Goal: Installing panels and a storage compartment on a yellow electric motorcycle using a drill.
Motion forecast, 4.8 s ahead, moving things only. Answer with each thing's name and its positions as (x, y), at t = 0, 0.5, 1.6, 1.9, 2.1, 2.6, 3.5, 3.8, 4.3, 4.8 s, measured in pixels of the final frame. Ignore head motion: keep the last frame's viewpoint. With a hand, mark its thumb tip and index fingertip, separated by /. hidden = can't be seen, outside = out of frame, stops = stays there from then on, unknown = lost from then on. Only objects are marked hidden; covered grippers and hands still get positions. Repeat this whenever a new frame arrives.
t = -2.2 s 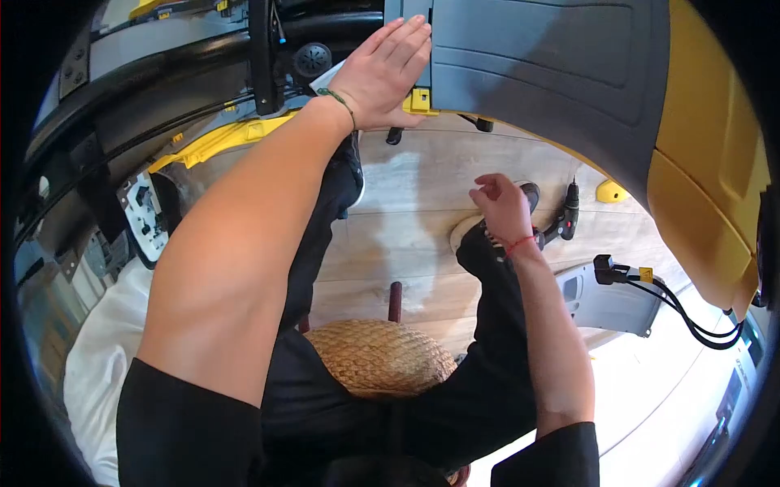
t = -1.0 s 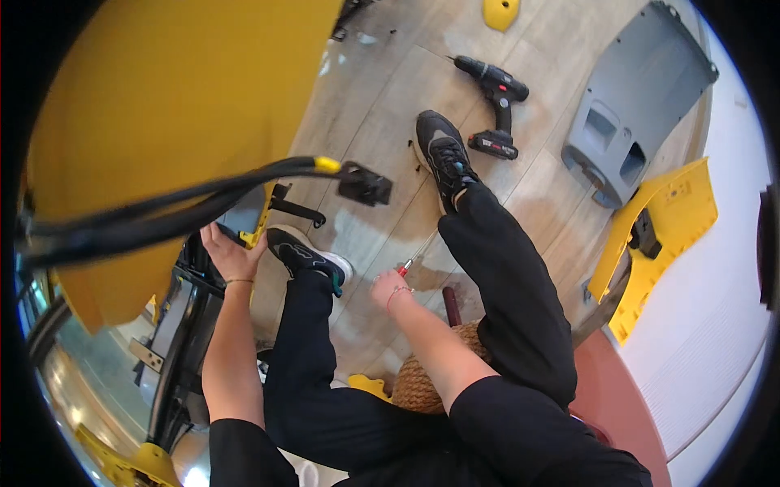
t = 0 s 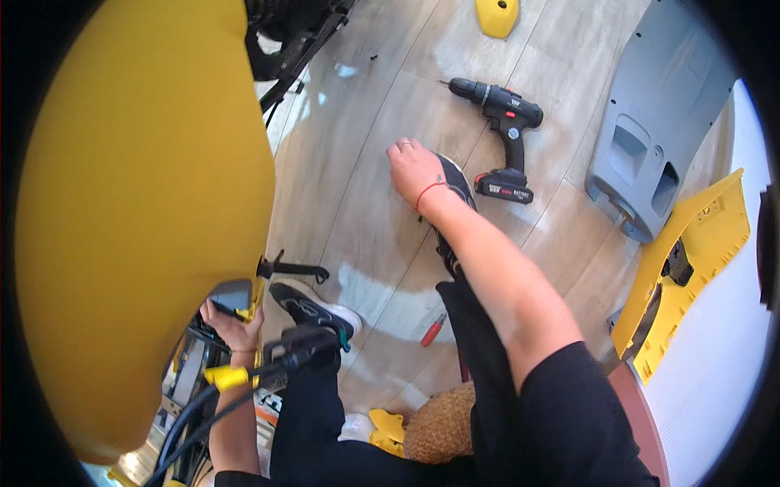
black cordless drill: (508, 128) (508, 128) (518, 148) (532, 160) (526, 160) (529, 159) (520, 156) (538, 158) (543, 158) (519, 147)
left hand: (257, 306)/(206, 297) (256, 318)/(205, 308) (252, 315)/(208, 307) (257, 311)/(205, 304) (258, 310)/(207, 305) (258, 316)/(206, 306) (227, 311)/(188, 305) (233, 301)/(194, 297) (232, 291)/(195, 288) (251, 306)/(205, 297)
right hand: (400, 164)/(396, 157) (447, 97)/(438, 74) (516, 180)/(527, 174) (529, 191)/(543, 187) (521, 191)/(537, 183) (524, 185)/(536, 187) (512, 184)/(529, 180) (520, 187)/(536, 180) (521, 184)/(534, 178) (510, 180)/(523, 176)

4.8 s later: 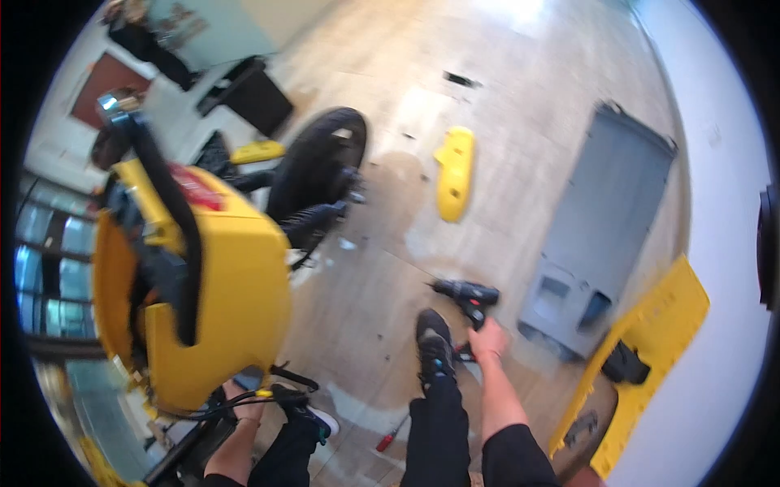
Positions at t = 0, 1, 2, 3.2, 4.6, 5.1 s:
left hand: (267, 388)/(235, 369) outside outside outside (291, 483)/(290, 481) outside
right hand: (473, 331)/(486, 328) (507, 395)/(508, 394) unknown

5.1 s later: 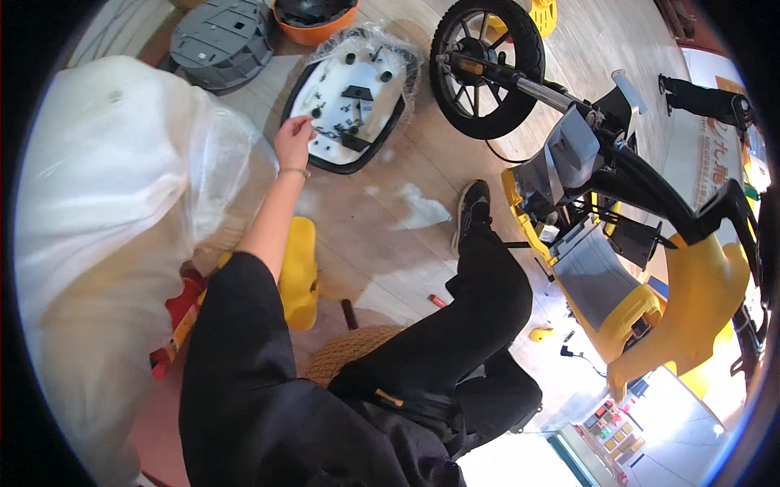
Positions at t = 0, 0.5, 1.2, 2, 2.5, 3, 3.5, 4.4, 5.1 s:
black cordless drill: hidden hidden (506, 354) (506, 354) (503, 354) (532, 418) (554, 474) (534, 475) (547, 480)
small black screw: (310, 119) hidden hidden hidden hidden hidden (527, 402) (542, 423) (536, 421)
left hand: (310, 124)/(311, 121) (287, 278)/(293, 273) (466, 360)/(466, 359) (494, 364)/(489, 367) (489, 357)/(483, 358) (489, 373)/(488, 371) (529, 400)/(527, 400) (551, 414)/(543, 419) (543, 417)/(535, 416)

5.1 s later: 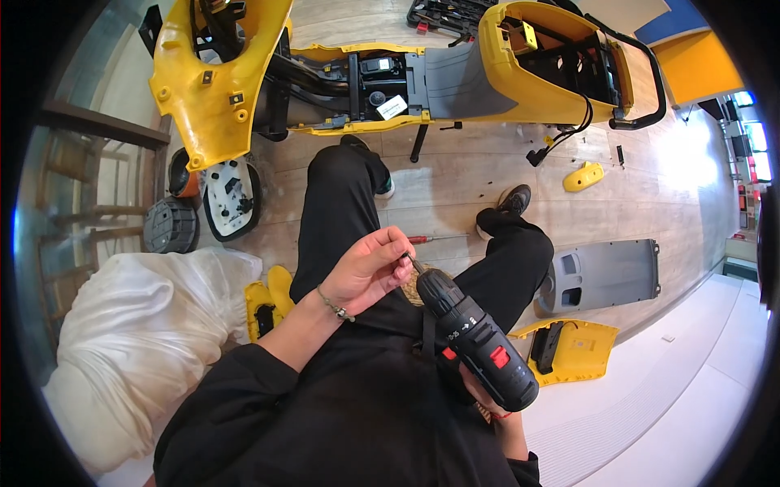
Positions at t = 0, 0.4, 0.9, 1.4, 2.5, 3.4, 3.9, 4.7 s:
black cordless drill: (478, 345) (482, 340) (483, 344) (493, 331) (496, 145) (437, 85) (440, 85) (437, 122)
small black screw: (407, 256) (410, 254) (417, 259) hidden hidden (425, 140) stops
left hand: (399, 242)/(401, 250) (400, 239)/(407, 246) (411, 241)/(412, 254) (407, 218)/(415, 228) (452, 163)/(455, 169) (423, 125)/(429, 129) stops
right hand: (461, 369)/(468, 357) (461, 368)/(468, 356) (454, 371)/(461, 350) (436, 341)/(451, 320) (462, 234)/(469, 214) (440, 165)/(442, 147) (443, 163)/(445, 147) (436, 189)/(442, 169)

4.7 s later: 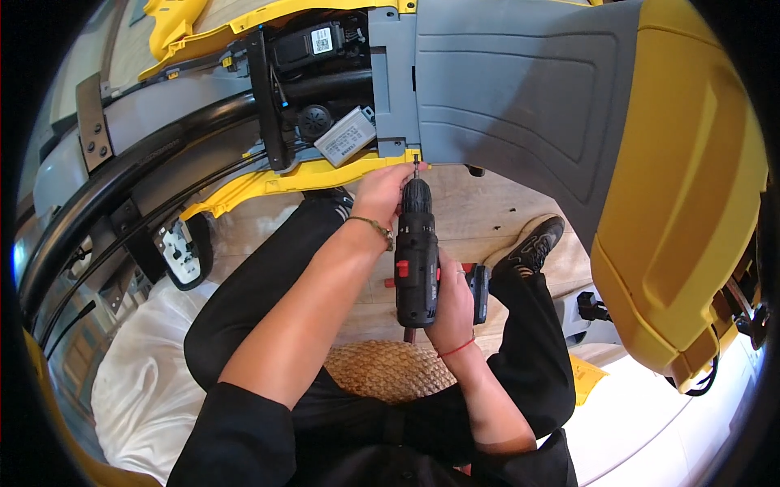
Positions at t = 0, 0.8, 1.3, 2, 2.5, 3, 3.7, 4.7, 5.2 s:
black cordless drill: (423, 265) (448, 247) (468, 229) (463, 236) (453, 239) (462, 281) (448, 366) (559, 417) (552, 417)
left hand: (414, 165)/(425, 167) (402, 169)/(411, 173) (411, 177)/(413, 178) (418, 187)/(413, 178) (416, 183)/(415, 178) (409, 175)/(412, 178) (358, 236)/(360, 242) (341, 149)/(332, 134) (325, 149)/(318, 128)
right hand: (423, 285)/(437, 252) (421, 281)/(434, 259) (442, 268)/(452, 260) (442, 278)/(447, 257) (435, 273)/(447, 243) (446, 321)/(450, 299) (428, 368)/(442, 337) (455, 404)/(480, 374) (482, 405)/(491, 380)

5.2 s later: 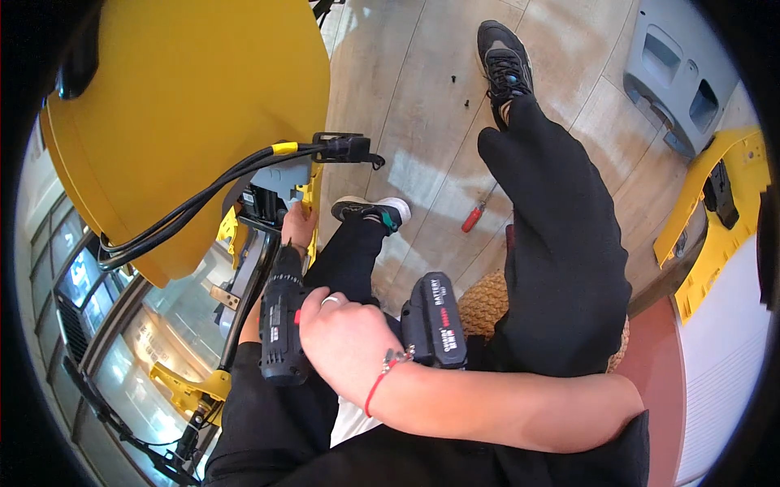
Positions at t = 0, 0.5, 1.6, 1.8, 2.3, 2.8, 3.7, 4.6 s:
black cordless drill: (311, 323) (319, 328) (437, 184) (443, 175) (394, 164) stops
left hand: (314, 212)/(304, 208) (281, 303)/(283, 298) (313, 351)/(308, 347) (305, 330)/(299, 321) (315, 324)/(323, 319) (262, 310)/(259, 285) (234, 296)/(236, 273) (226, 292)/(227, 273)
right hand: (326, 321)/(332, 297) (342, 305)/(342, 283) (464, 194)/(465, 166) (469, 190)/(472, 156) (379, 158)/(380, 154) (257, 36)/(264, 37) (361, 150)/(364, 148) (334, 182)/(339, 173)

